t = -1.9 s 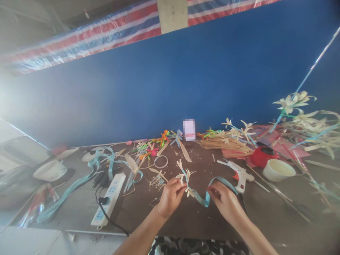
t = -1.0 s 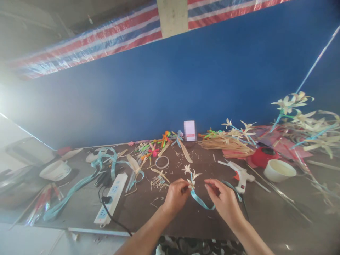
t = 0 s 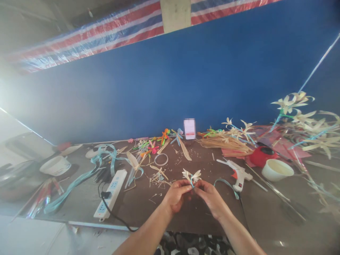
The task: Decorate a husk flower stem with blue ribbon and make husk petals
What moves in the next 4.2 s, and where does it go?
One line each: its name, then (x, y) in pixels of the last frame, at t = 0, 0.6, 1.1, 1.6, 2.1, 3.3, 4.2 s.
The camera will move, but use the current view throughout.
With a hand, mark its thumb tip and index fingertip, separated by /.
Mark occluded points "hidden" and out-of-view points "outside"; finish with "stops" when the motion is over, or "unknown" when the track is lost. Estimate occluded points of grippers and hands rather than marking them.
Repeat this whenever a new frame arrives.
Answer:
husk flower stem: (191, 179) (189, 177) (149, 162) (138, 159) (185, 179) (191, 181) (189, 183)
light blue ribbon strip: (223, 181) (222, 180) (179, 187) (184, 190) (195, 201) (198, 203) (194, 197)
left hand: (192, 188)/(193, 184) (192, 187)/(193, 188) (156, 166)/(154, 166) (148, 164)/(145, 163) (190, 189)/(190, 187) (194, 193)/(198, 195) (194, 195)/(196, 192)
right hand: (194, 187)/(195, 192) (194, 187)/(195, 192) (195, 207)/(194, 209) (244, 228)/(241, 226) (192, 190)/(188, 186) (195, 192)/(197, 197) (194, 195)/(193, 196)

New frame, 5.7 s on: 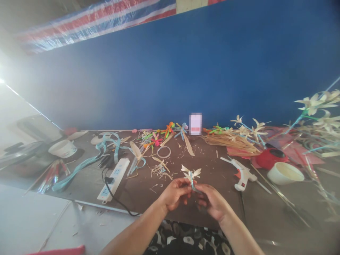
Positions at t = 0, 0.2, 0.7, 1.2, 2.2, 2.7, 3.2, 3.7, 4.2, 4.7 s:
light blue ribbon strip: (194, 191) (193, 188) (200, 207) (199, 205) (200, 200) (198, 203) (199, 208) (197, 209) (203, 213) (202, 211)
left hand: (194, 189)/(196, 183) (193, 189)/(196, 185) (194, 187)/(195, 182) (194, 186)/(199, 184) (195, 184)/(197, 178) (191, 178)/(186, 171) (192, 176)/(193, 174) (192, 179)/(193, 178) (190, 181)/(192, 179) (189, 177)/(189, 172)
right hand: (195, 186)/(195, 192) (195, 186)/(195, 188) (194, 186)/(197, 190) (195, 184)/(196, 188) (197, 181)/(199, 186) (197, 182)/(200, 188) (196, 184)/(201, 191) (197, 184)/(201, 191) (199, 182)/(203, 189) (198, 182)/(203, 188)

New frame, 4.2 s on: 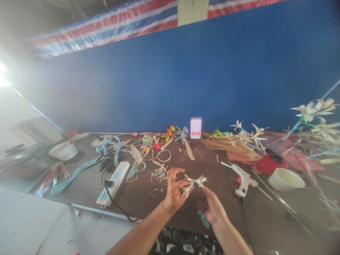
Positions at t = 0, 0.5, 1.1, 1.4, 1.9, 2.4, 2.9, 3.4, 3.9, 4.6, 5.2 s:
husk flower stem: (194, 183) (194, 179) (191, 180) (192, 179) (187, 176) (190, 174) (190, 175) (188, 175) (191, 180) (199, 195) (201, 193)
light blue ribbon strip: (204, 220) (203, 217) (200, 216) (200, 215) (200, 212) (201, 209) (200, 208) (200, 210) (198, 204) (211, 215) (214, 215)
left hand: (191, 186)/(192, 184) (189, 182)/(189, 177) (195, 184)/(197, 185) (195, 185)/(196, 185) (193, 181)/(195, 183) (193, 180)/(195, 181) (193, 181)/(194, 183) (194, 182)/(196, 185) (194, 185)/(200, 188) (192, 198)/(193, 200) (193, 196)/(195, 201)
right hand: (200, 187)/(204, 194) (199, 186)/(204, 193) (195, 185)/(196, 187) (196, 186)/(195, 188) (193, 182)/(193, 187) (196, 182)/(196, 187) (197, 183)/(197, 187) (197, 187)/(197, 189) (203, 186)/(202, 185) (201, 187)/(199, 188) (204, 185)/(202, 185)

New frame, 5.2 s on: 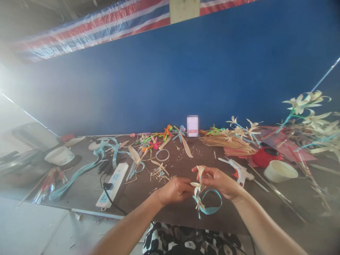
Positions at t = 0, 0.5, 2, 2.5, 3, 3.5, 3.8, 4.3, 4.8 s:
husk flower stem: (199, 189) (199, 188) (196, 178) (186, 171) (189, 169) (193, 170) (193, 170) (190, 168) (190, 169)
light blue ribbon strip: (212, 210) (214, 210) (210, 212) (201, 204) (199, 204) (199, 205) (199, 206) (199, 201) (207, 203)
left hand: (192, 193)/(194, 197) (195, 198)/(202, 202) (197, 186)/(199, 188) (186, 175)/(188, 176) (191, 175)/(194, 175) (195, 177)/(196, 179) (194, 176)/(196, 179) (190, 170)/(193, 169) (192, 173)/(194, 173)
right hand: (201, 182)/(200, 181) (199, 179)/(201, 178) (197, 169)/(197, 170) (207, 164)/(204, 163) (199, 173)/(195, 167) (200, 174)/(194, 170) (200, 174)/(192, 168) (199, 180)/(199, 175) (198, 179)/(198, 179)

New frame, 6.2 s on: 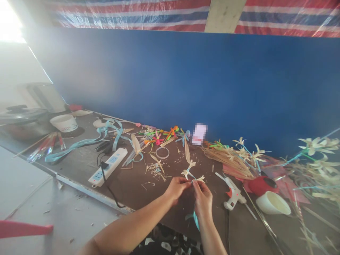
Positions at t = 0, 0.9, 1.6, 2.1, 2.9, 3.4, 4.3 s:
husk flower stem: (191, 174) (189, 172) (187, 172) (187, 172) (187, 172) (186, 171) (183, 171)
light blue ribbon strip: (196, 220) (197, 218) (191, 213) (194, 216) (194, 218) stops
left hand: (193, 183)/(193, 184) (190, 176)/(188, 181) (188, 177)/(187, 180) (188, 179)/(188, 180) (189, 179)/(191, 177) (189, 178)/(189, 177) (188, 177)/(188, 174)
right hand: (195, 182)/(194, 183) (192, 180)/(191, 179) (189, 182)/(188, 181) (191, 181)/(190, 182) (189, 181)/(189, 181) stops

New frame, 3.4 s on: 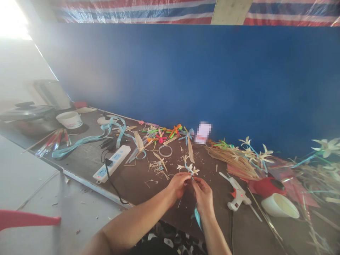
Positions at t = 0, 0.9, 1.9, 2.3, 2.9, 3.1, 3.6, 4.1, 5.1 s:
husk flower stem: (189, 170) (187, 170) (187, 171) (185, 170) (181, 163) (186, 163) (189, 167) (189, 168) (193, 171)
light blue ribbon strip: (198, 217) (199, 218) (193, 238) (191, 241) (191, 189) (193, 210) (193, 209) (194, 209) (196, 212)
left hand: (192, 177)/(192, 176) (191, 176)/(191, 173) (193, 177)/(193, 175) (190, 172)/(191, 171) (183, 158)/(184, 159) (187, 163)/(189, 164) (190, 170)/(192, 170) (191, 170)/(192, 170) (192, 173)/(193, 174)
right hand: (193, 181)/(192, 179) (193, 181)/(191, 178) (188, 193)/(189, 180) (189, 208)/(182, 191) (200, 197)/(203, 184) (203, 183)/(199, 179) (195, 175)/(195, 174) (196, 178)/(194, 180) (196, 181)/(197, 183)

